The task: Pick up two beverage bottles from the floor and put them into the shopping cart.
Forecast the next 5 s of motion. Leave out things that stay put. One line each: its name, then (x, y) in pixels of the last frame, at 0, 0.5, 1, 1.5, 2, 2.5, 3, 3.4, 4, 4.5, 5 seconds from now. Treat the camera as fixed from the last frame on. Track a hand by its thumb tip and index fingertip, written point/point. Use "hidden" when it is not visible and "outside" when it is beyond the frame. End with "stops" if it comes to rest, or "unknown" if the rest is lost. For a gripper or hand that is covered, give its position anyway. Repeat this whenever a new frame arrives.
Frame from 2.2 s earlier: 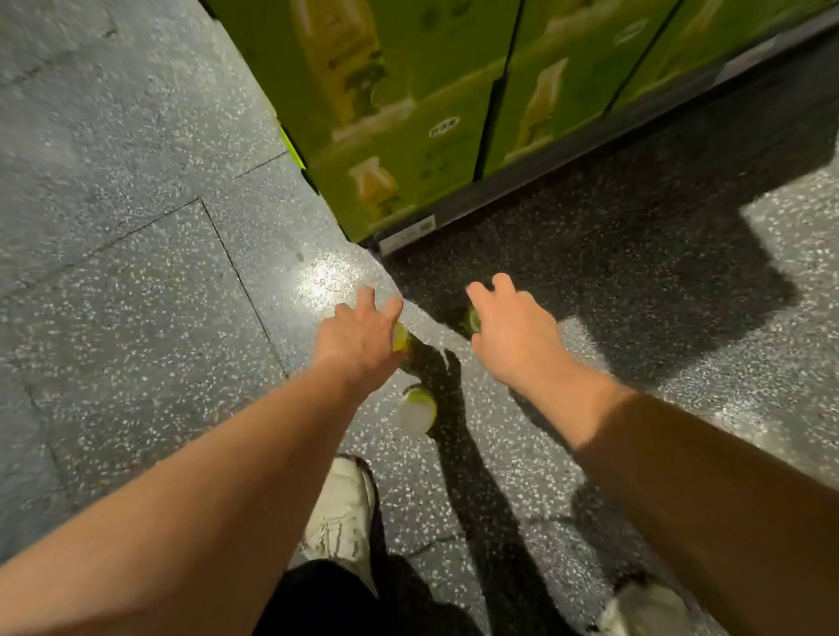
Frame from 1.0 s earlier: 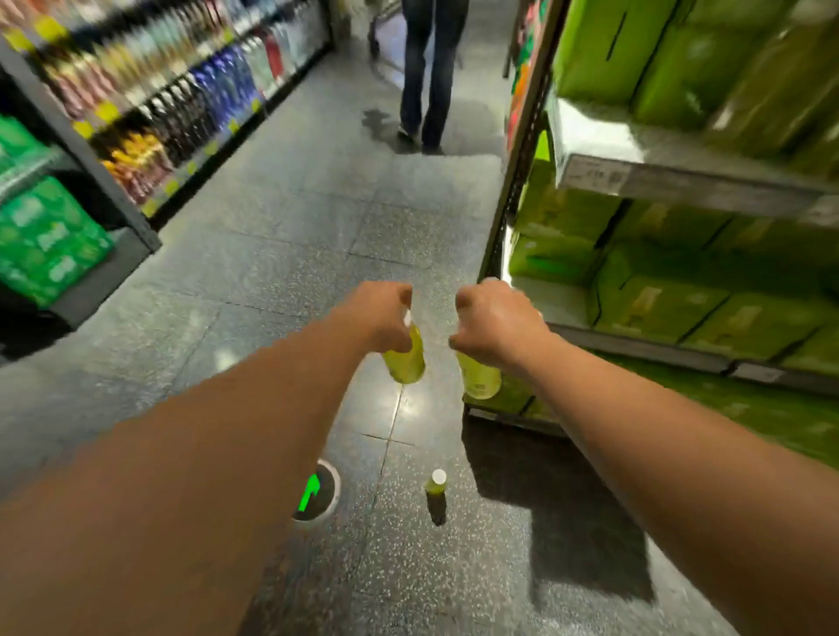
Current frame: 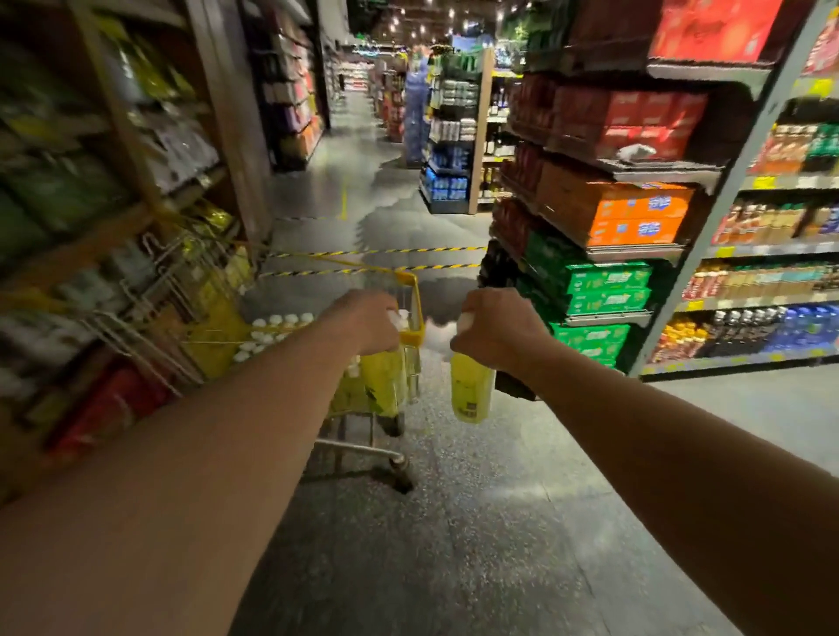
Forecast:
yellow drink bottle with white cap: (383, 374) (261, 299) (239, 261) (227, 271) (242, 293) (246, 294) (246, 293) (246, 294) (237, 287) stops
yellow drink bottle with white cap: (472, 378) (336, 298) (295, 261) (257, 274) (257, 291) stops
left hand: (398, 345)/(398, 318) (274, 281)/(272, 256) (241, 254)/(239, 237) (226, 264)/(227, 255) (235, 287)/(243, 279) (244, 288)/(247, 277) (241, 290)/(243, 275) (239, 289)/(243, 275) (230, 264)/(234, 256) (161, 275)/(156, 281) outside
right hand: (455, 337)/(462, 316) (324, 269)/(323, 255) (284, 243)/(281, 231) (254, 261)/(250, 256) (256, 279)/(253, 277) (256, 284)/(257, 276) (260, 286)/(260, 274) (261, 284)/(260, 271) (254, 262)/(255, 259) (190, 270)/(191, 268) outside

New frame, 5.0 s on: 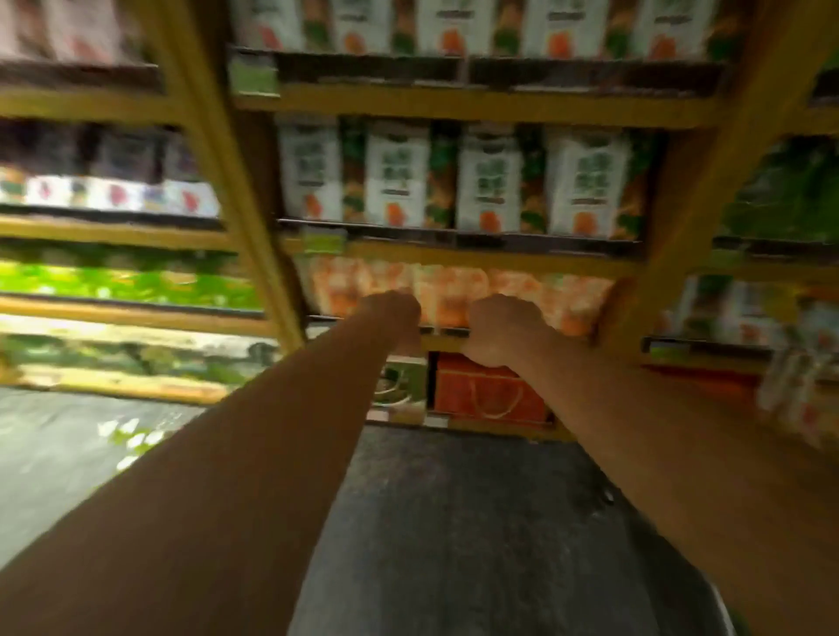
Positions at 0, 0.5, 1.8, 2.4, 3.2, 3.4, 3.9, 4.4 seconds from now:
left hand: (416, 337)/(411, 322) outside outside outside unknown
right hand: (467, 340)/(474, 334) outside outside outside unknown

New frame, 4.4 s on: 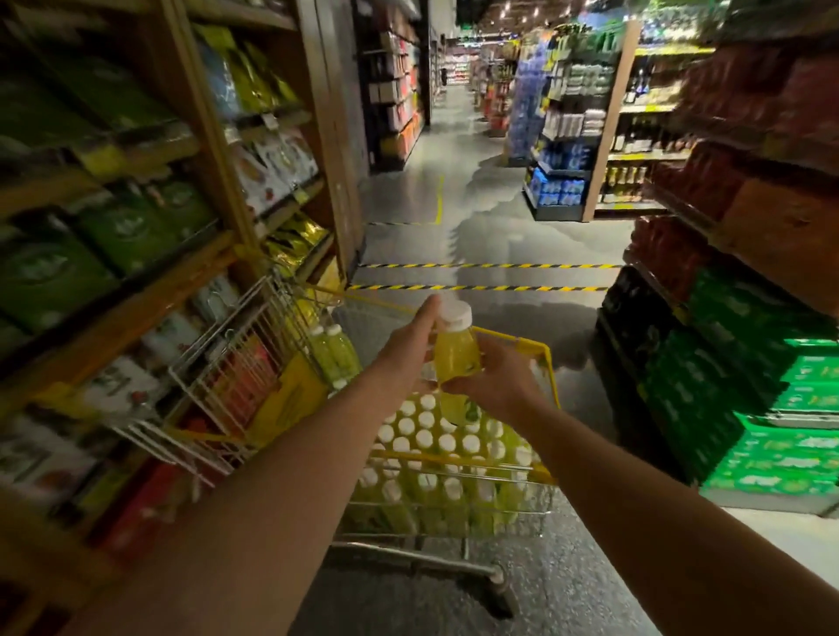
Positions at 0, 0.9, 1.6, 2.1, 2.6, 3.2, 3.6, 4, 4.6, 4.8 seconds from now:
yellow drink bottle with white cap: (458, 363) (358, 332) (358, 348) stops
left hand: (435, 297)/(455, 324) (332, 313)/(357, 326) (339, 339)/(354, 349) (325, 314)/(318, 318) (199, 330)/(188, 344) unknown
right hand: (435, 387)/(450, 351) (354, 347)/(364, 333) (354, 362)/(369, 351) (343, 308)/(349, 306) (238, 322)/(241, 309) unknown

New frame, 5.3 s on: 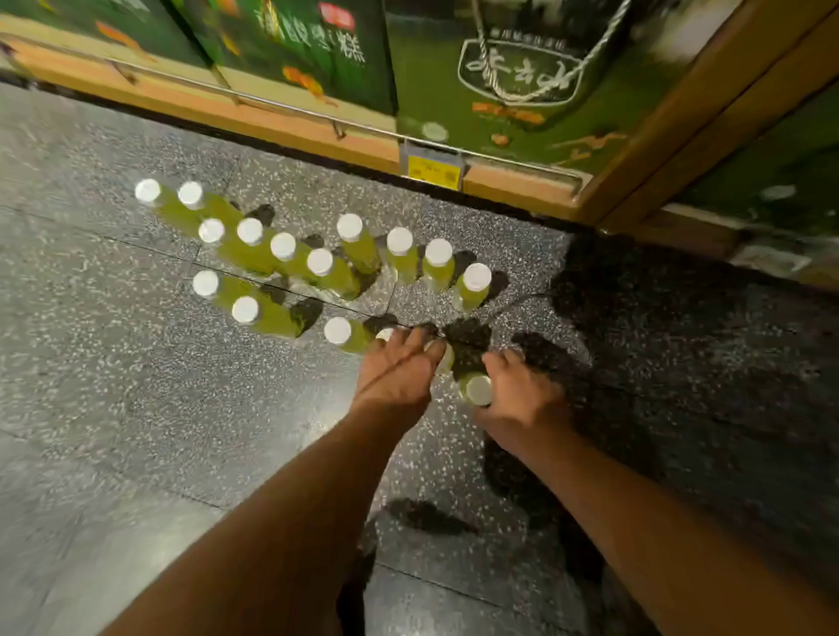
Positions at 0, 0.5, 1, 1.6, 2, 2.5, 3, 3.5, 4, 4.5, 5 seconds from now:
yellow drink bottle with white cap: (440, 355) (462, 354) hidden hidden hidden hidden hidden hidden hidden hidden hidden
yellow drink bottle with white cap: (475, 388) (500, 393) hidden hidden hidden hidden hidden hidden hidden hidden hidden
left hand: (426, 377)/(438, 336) (458, 339)/(467, 331) unknown
right hand: (470, 396)/(480, 356) (508, 388)/(502, 368) unknown

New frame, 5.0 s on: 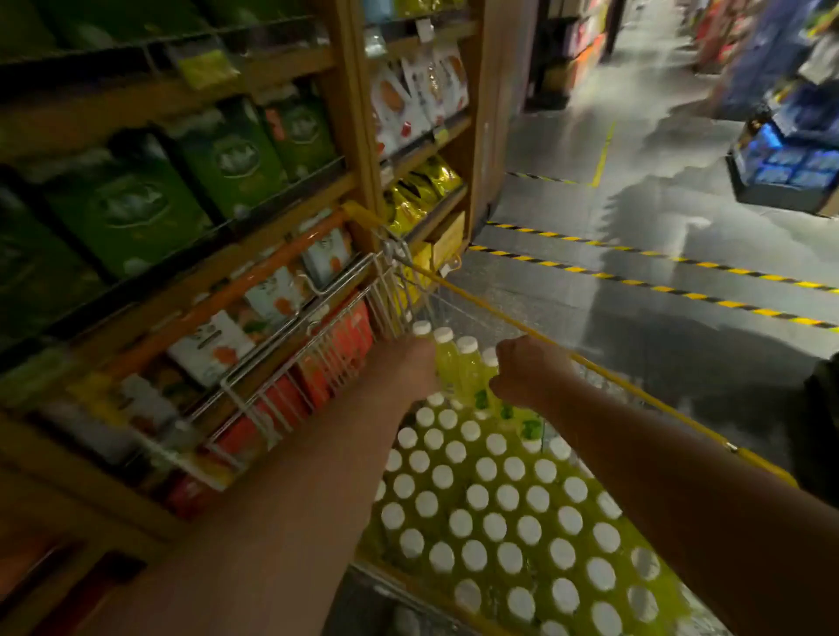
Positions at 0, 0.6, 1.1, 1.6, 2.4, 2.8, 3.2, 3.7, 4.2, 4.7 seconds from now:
left hand: (439, 373)/(429, 370) outside unknown
right hand: (502, 377)/(503, 361) outside unknown

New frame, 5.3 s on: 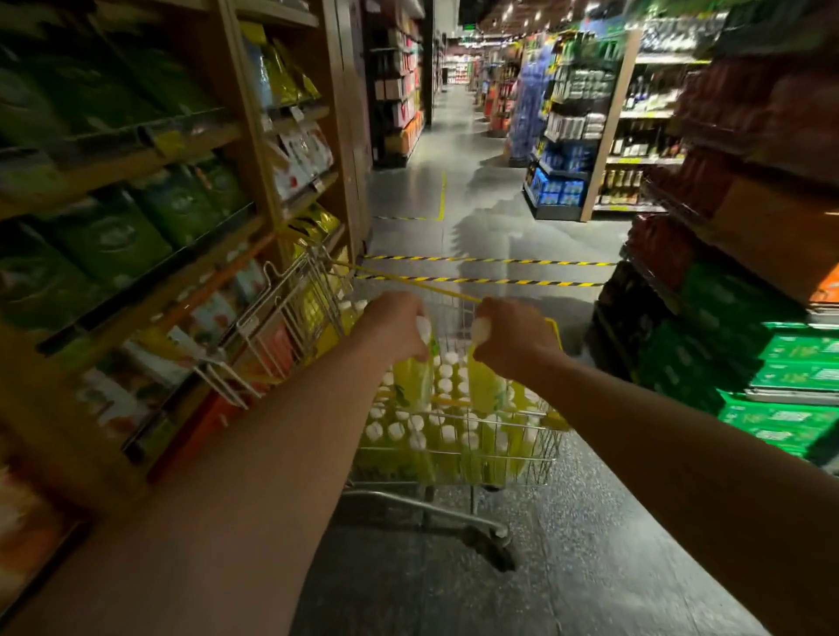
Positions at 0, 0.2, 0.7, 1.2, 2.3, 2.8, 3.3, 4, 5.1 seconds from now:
yellow drink bottle with white cap: (414, 371) (434, 330) (442, 312) (451, 322) (445, 306) (445, 306) hidden hidden hidden
yellow drink bottle with white cap: (486, 372) (490, 332) (462, 310) (461, 319) (461, 308) (461, 308) hidden hidden hidden
left hand: (431, 355)/(420, 315) (448, 320)/(441, 291) (447, 304)/(446, 290) (451, 319)/(453, 310) (438, 306)/(437, 295) (398, 331)/(384, 335) outside unknown
right hand: (486, 350)/(478, 313) (487, 317)/(483, 290) (468, 303)/(463, 292) (468, 314)/(462, 309) (461, 306)/(460, 302) (409, 321)/(402, 315) outside unknown

